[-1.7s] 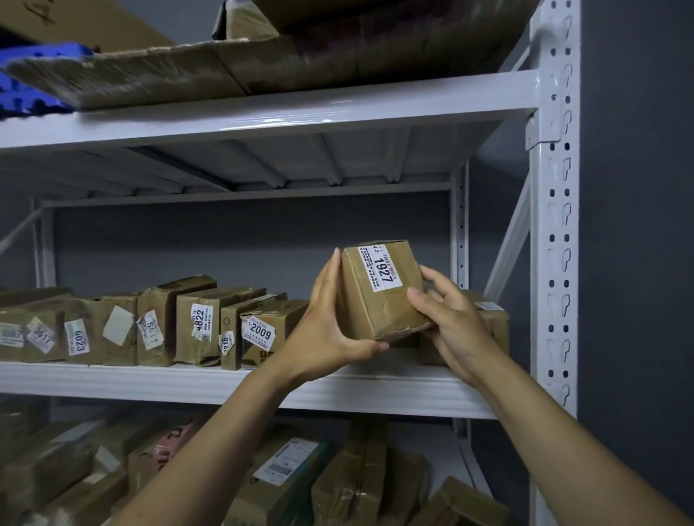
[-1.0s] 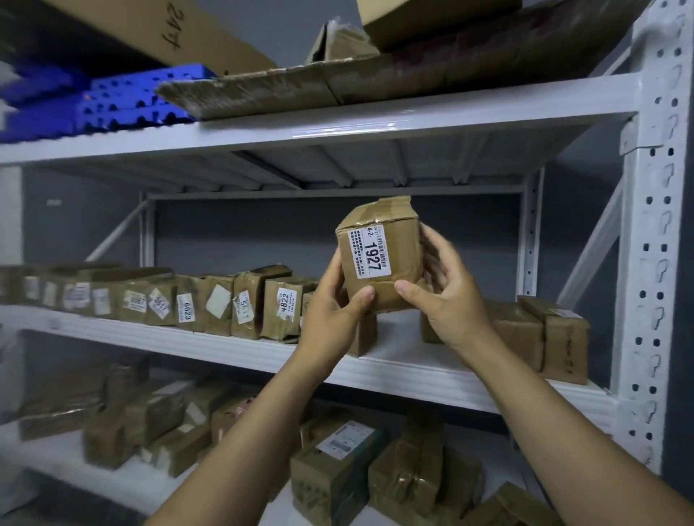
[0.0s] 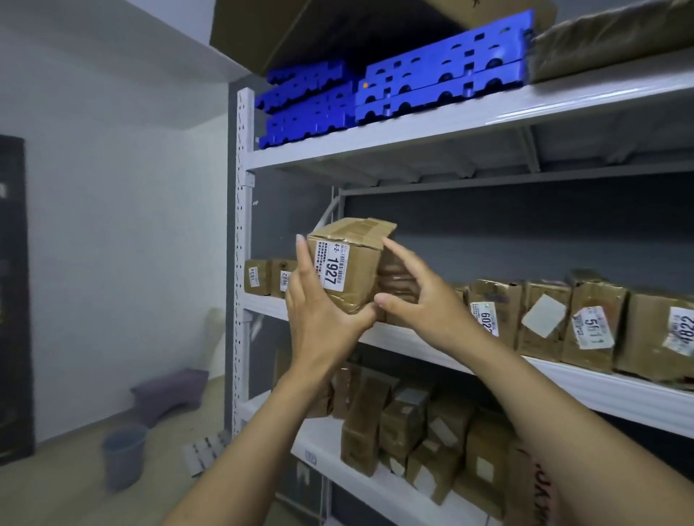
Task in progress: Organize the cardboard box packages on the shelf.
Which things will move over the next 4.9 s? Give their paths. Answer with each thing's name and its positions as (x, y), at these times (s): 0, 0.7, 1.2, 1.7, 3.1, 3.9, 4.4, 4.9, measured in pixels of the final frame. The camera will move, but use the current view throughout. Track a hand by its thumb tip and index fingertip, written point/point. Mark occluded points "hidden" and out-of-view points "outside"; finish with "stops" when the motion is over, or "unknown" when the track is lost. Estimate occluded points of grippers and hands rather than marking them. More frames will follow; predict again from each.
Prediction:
cardboard box labeled 1927: (349, 264) (295, 244) (310, 244) (311, 245) (364, 268) (363, 289) stops
narrow cardboard box labeled 6321: hidden (346, 292) (354, 293) (356, 293) (388, 300) (385, 294) stops
left hand: (382, 300)/(300, 232) (308, 258)/(263, 225) (316, 261)/(279, 225) (317, 263)/(280, 227) (371, 282)/(349, 240) (348, 281)/(354, 262) (352, 284)/(363, 261) (353, 282)/(366, 261)
right hand: (375, 294)/(381, 237) (335, 281)/(339, 255) (340, 281)/(342, 266) (346, 274)/(353, 272) (374, 276)/(384, 267) (372, 277)/(388, 263) (389, 302)/(401, 273) (419, 310)/(434, 275)

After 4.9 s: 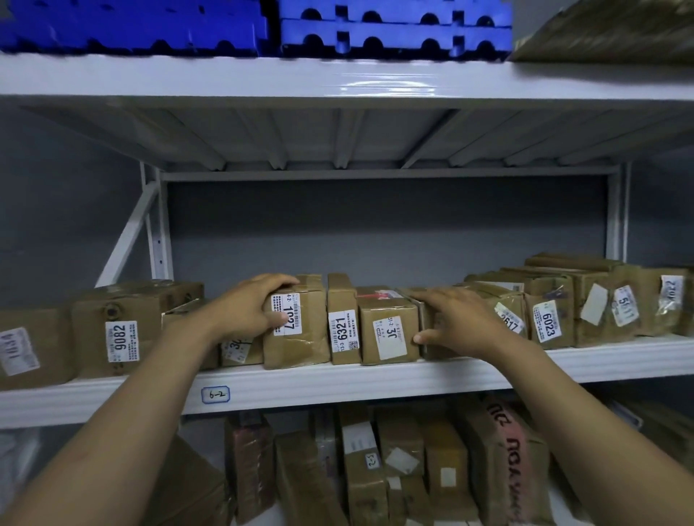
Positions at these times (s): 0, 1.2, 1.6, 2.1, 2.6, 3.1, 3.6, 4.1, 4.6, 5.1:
left hand: (288, 315)/(300, 279) (244, 329)/(254, 300) (318, 304)/(307, 250) (531, 305)/(517, 268) (600, 308)/(595, 256) (657, 295)/(645, 251) outside/(674, 253) outside/(687, 253) outside outside
right hand: (409, 335)/(408, 285) (299, 329)/(288, 276) (352, 311)/(353, 274) (578, 313)/(559, 280) (671, 301)/(668, 256) (669, 283)/(653, 266) outside outside outside outside

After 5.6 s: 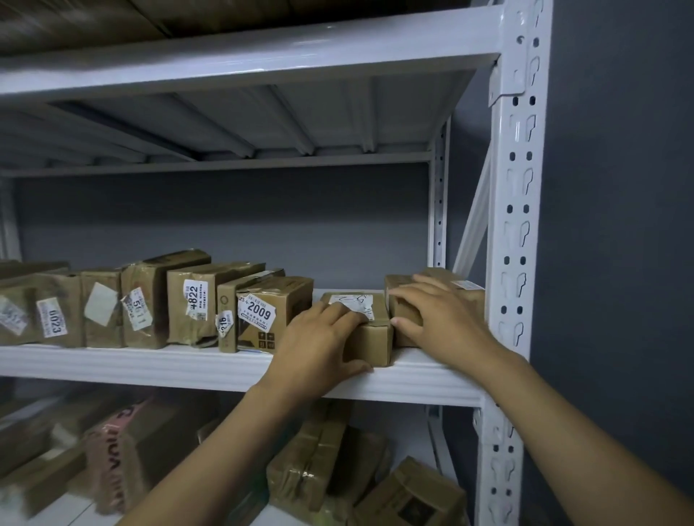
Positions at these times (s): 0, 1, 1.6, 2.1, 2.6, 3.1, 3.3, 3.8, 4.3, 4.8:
flat cardboard box with handwritten 3 label: (358, 328) (313, 257) (357, 281) (308, 321) (296, 314) (294, 312) (303, 313) stops
Yangzi cardboard box labeled 3347: (461, 291) (461, 291) (461, 291) (461, 291) (461, 291) (461, 291) (457, 295) (448, 305) (449, 307) (453, 310)
left hand: (374, 365)/(368, 314) (237, 263)/(259, 256) (364, 267)/(337, 219) (303, 320)/(316, 276) (268, 315)/(269, 272) (301, 312)/(294, 256) (342, 293)/(342, 244) (417, 328)/(409, 279) (440, 305)/(407, 290) (416, 306)/(388, 285)
right hand: (390, 315)/(386, 283) (385, 284)/(391, 255) (364, 290)/(380, 249) (317, 312)/(331, 268) (300, 319)/(315, 263) (317, 316)/(334, 263) (383, 310)/(388, 297) (454, 327)/(454, 296) (461, 316)/(434, 292) (479, 286)/(484, 251)

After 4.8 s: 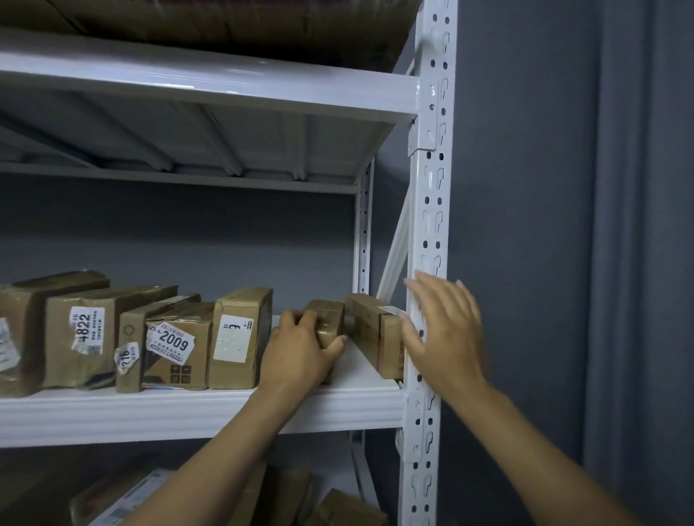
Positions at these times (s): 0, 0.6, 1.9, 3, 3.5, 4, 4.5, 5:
long cardboard box labeled 7431: (322, 331) (333, 331) (323, 276) (309, 320) (281, 354) (250, 372) (239, 368) (245, 389)
left hand: (345, 332)/(318, 312) (354, 332)/(325, 305) (318, 340)/(276, 292) (324, 339)/(297, 250) (307, 362)/(302, 290) (252, 336)/(254, 277) (276, 348)/(273, 288) (381, 331)/(386, 296)
right hand: (402, 312)/(406, 280) (400, 338)/(422, 304) (327, 281)/(341, 278) (335, 319)/(349, 241) (309, 343)/(327, 298) (293, 363)/(301, 324) (285, 358)/(295, 315) (393, 359)/(381, 341)

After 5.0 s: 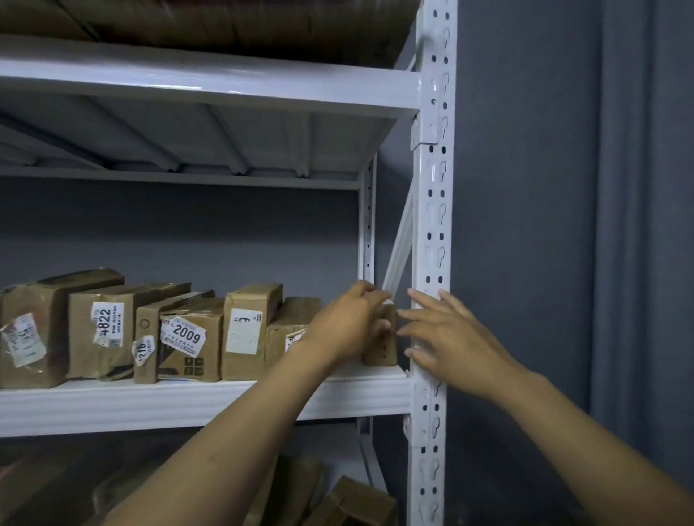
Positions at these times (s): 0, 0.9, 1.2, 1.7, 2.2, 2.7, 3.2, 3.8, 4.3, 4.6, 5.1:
Yangzi cardboard box labeled 3347: (380, 334) (356, 267) (350, 263) (348, 268) (376, 256) (385, 279) (378, 341) (348, 340) (343, 336) (350, 341) (293, 375)
left hand: (388, 320)/(392, 287) (330, 275)/(312, 267) (325, 292)/(299, 274) (332, 260)/(265, 212) (372, 312)/(350, 264) (382, 308)/(379, 266) (381, 368)/(369, 297) (308, 363)/(307, 310) (308, 353)/(288, 310) (293, 355)/(283, 310) (19, 508)/(35, 425)
right hand: (400, 346)/(389, 330) (365, 292)/(364, 286) (361, 289)/(354, 278) (392, 316)/(384, 280) (413, 226)/(396, 221) (404, 242)/(383, 251) (379, 328)/(379, 296) (344, 349)/(353, 305) (339, 346)/(343, 304) (336, 344)/(333, 296) outside/(35, 451)

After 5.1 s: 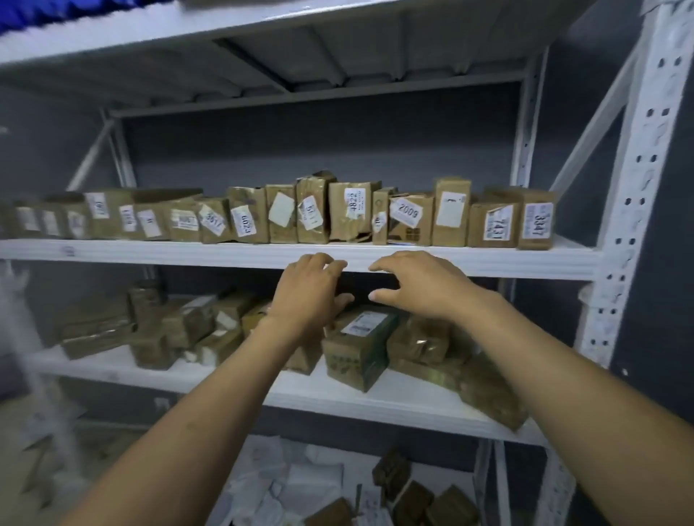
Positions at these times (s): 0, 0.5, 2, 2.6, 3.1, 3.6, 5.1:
wide cardboard box labeled 9854: (98, 323) (98, 323) (60, 316) (56, 321) (15, 348) (9, 315) (30, 315)
left hand: (354, 291)/(345, 255) (172, 358)/(169, 334) (49, 329)/(56, 318) (17, 345)/(23, 327) outside/(9, 330) outside (11, 341)/outside
right hand: (366, 293)/(364, 261) (185, 350)/(196, 336) (84, 314)/(93, 319) (64, 333)/(87, 333) (38, 355)/(65, 325) (41, 330)/(63, 296) (14, 323)/(60, 312)

